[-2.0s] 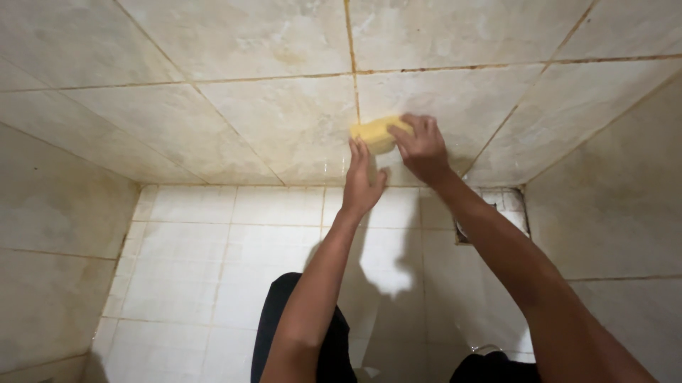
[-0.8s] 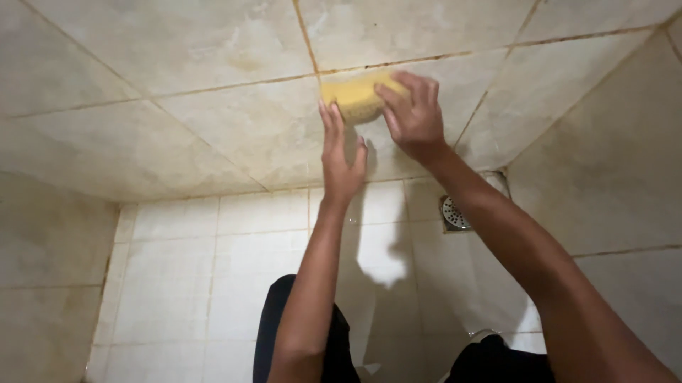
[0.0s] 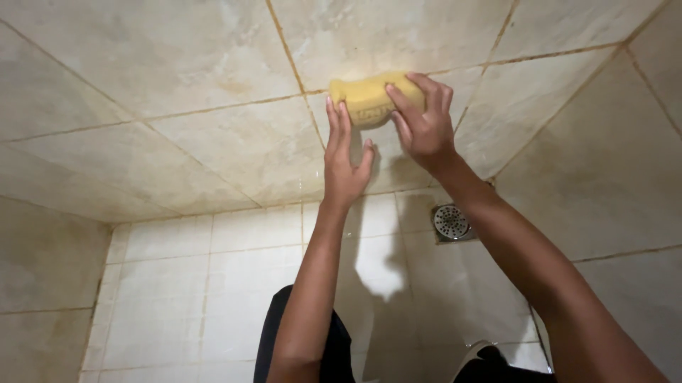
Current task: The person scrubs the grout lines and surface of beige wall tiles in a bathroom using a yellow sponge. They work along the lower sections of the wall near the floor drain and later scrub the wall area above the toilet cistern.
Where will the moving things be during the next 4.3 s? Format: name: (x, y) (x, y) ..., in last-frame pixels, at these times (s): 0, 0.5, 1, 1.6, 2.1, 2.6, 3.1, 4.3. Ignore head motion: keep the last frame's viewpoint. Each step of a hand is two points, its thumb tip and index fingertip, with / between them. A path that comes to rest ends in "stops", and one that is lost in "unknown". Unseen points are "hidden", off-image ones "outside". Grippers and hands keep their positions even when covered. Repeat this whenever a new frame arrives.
yellow sponge: (374, 98) (407, 137) (437, 101) (513, 68) (517, 95) (548, 84) (519, 114) (450, 115)
left hand: (367, 140)/(339, 99) (399, 177)/(385, 140) (426, 147)/(406, 106) (486, 131)/(480, 79) (492, 150)/(490, 107) (514, 144)/(516, 99) (491, 163)/(492, 123) (438, 162)/(422, 117)
right hand: (395, 112)/(389, 87) (426, 147)/(418, 131) (454, 114)/(451, 90) (532, 82)/(536, 54) (536, 110)/(538, 85) (566, 98)/(573, 67) (536, 124)/(538, 102) (468, 126)/(463, 102)

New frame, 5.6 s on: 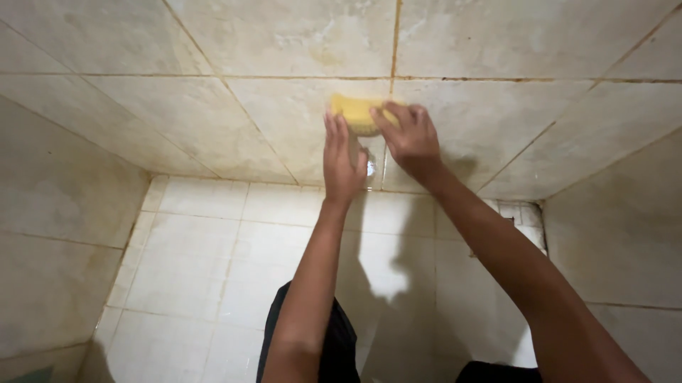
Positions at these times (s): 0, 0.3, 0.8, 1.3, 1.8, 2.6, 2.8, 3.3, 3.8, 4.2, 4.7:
yellow sponge: (367, 114) (374, 153) (379, 117) (373, 146) (397, 152) (406, 155) (409, 168) (393, 141) (382, 170) (381, 171) (364, 130)
left hand: (360, 147)/(339, 112) (366, 186)/(356, 155) (369, 158)/(349, 117) (370, 177)/(352, 143) (394, 195)/(377, 153) (398, 188)/(381, 156) (398, 201)/(387, 170) (385, 171)/(364, 144) (378, 199)/(360, 170) (383, 201)/(357, 174) (370, 163)/(334, 128)
right hand: (387, 127)/(373, 108) (396, 161)/(380, 149) (398, 129)/(391, 112) (394, 159)/(382, 145) (415, 164)/(409, 152) (422, 161)/(422, 149) (427, 177)/(423, 164) (409, 155)/(416, 137) (396, 179)/(394, 167) (396, 179)/(396, 170) (382, 140)/(384, 124)

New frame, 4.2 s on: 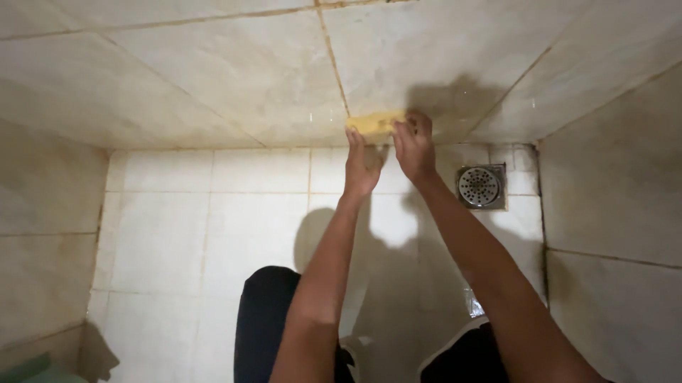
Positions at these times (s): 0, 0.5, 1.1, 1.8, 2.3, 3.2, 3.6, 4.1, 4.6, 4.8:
yellow sponge: (378, 123) (357, 76) (358, 93) (327, 58) (327, 104) (257, 73) (288, 120) (322, 132) (281, 119) (298, 133)
left hand: (380, 157)/(351, 126) (365, 119)/(318, 75) (354, 133)/(331, 95) (329, 110)/(287, 64) (328, 141)/(298, 102) (258, 115)/(210, 70) (294, 147)/(261, 116) (328, 157)/(303, 133) (289, 152)/(254, 123) (307, 162)/(283, 138)
right hand: (395, 133)/(395, 122) (379, 89)/(382, 69) (380, 99)/(375, 84) (356, 74)/(358, 46) (351, 122)/(346, 100) (290, 96)/(276, 70) (312, 136)/(302, 119) (341, 137)/(339, 133) (307, 129)/(300, 118) (320, 143)/(312, 132)

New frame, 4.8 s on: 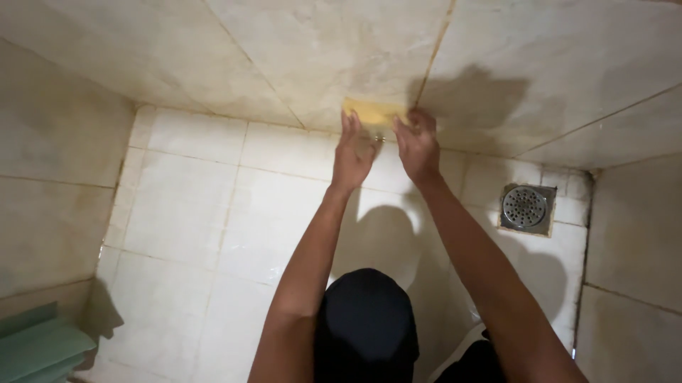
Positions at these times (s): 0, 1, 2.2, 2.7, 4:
yellow sponge: (376, 113) (427, 71) (608, 93) outside outside
left hand: (374, 144)/(359, 113) (414, 112)/(392, 58) (544, 138)/(569, 64) (619, 111)/outside (679, 154)/outside
right hand: (395, 129)/(393, 116) (452, 90)/(453, 75) (625, 125)/(655, 94) outside outside

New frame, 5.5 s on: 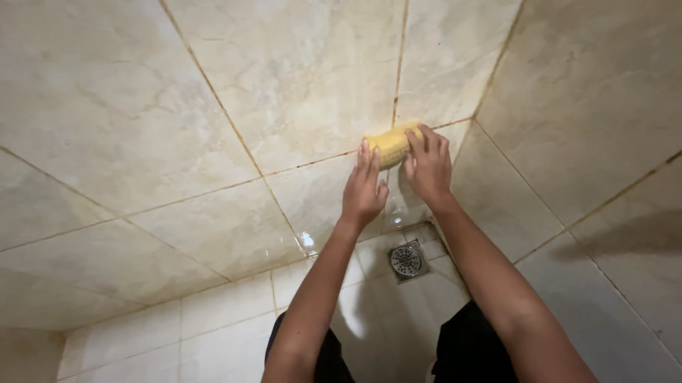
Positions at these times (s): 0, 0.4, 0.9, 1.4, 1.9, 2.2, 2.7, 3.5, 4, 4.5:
yellow sponge: (394, 144) (420, 131) (469, 110) (419, 124) (341, 153) (329, 163) (320, 139) (319, 147) (317, 146) (323, 144)
left hand: (382, 182)/(375, 146) (407, 173)/(401, 136) (450, 151)/(454, 111) (412, 166)/(404, 126) (337, 184)/(320, 153) (327, 199)/(307, 164) (314, 175)/(294, 138) (305, 163)/(310, 140) (303, 157)/(312, 139) (313, 151)/(319, 134)
right hand: (409, 157)/(408, 131) (429, 146)/(428, 121) (473, 128)/(479, 97) (424, 143)/(428, 116) (350, 168)/(345, 144) (340, 180)/(333, 155) (329, 158)/(320, 130) (328, 159)/(316, 142) (326, 157)/(314, 142) (333, 154)/(322, 137)

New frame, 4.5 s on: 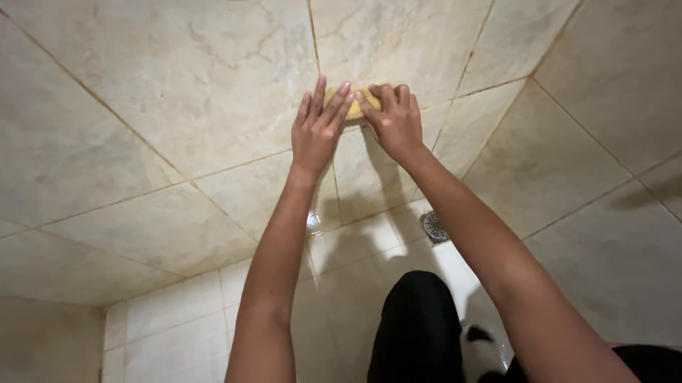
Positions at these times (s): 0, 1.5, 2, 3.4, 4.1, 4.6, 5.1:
yellow sponge: (354, 103) (370, 90) (319, 73) (286, 132) (267, 121) (282, 155) (254, 94)
left hand: (342, 112)/(350, 92) (364, 112)/(357, 77) (315, 97)/(303, 61) (282, 164)/(246, 141) (286, 168)/(245, 155) (306, 181)/(267, 167) (282, 131)/(236, 112)
right hand: (365, 114)/(354, 94) (375, 106)/(367, 92) (332, 93)/(323, 70) (307, 139)/(284, 131) (288, 132)/(266, 119) (304, 163)/(283, 156) (280, 115)/(257, 95)

